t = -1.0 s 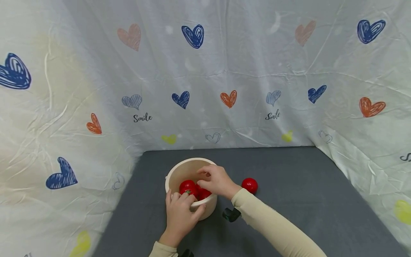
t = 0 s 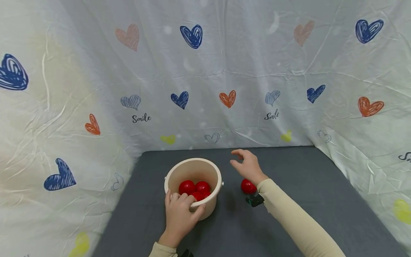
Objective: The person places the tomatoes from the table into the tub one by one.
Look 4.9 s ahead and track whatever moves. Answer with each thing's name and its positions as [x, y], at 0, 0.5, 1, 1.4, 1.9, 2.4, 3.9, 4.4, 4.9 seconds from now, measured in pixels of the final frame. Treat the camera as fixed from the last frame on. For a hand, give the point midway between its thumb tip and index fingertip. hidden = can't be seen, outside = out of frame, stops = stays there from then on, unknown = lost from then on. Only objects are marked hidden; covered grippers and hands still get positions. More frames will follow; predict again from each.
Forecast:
red tomato: [249, 186] [249, 186] [249, 185] [249, 186] [249, 186] [249, 186] [208, 167] [203, 174] [202, 178]
right hand: [218, 156] [233, 163] [234, 173] [235, 177] [235, 178] [235, 178] [194, 162] [189, 169] [187, 173]

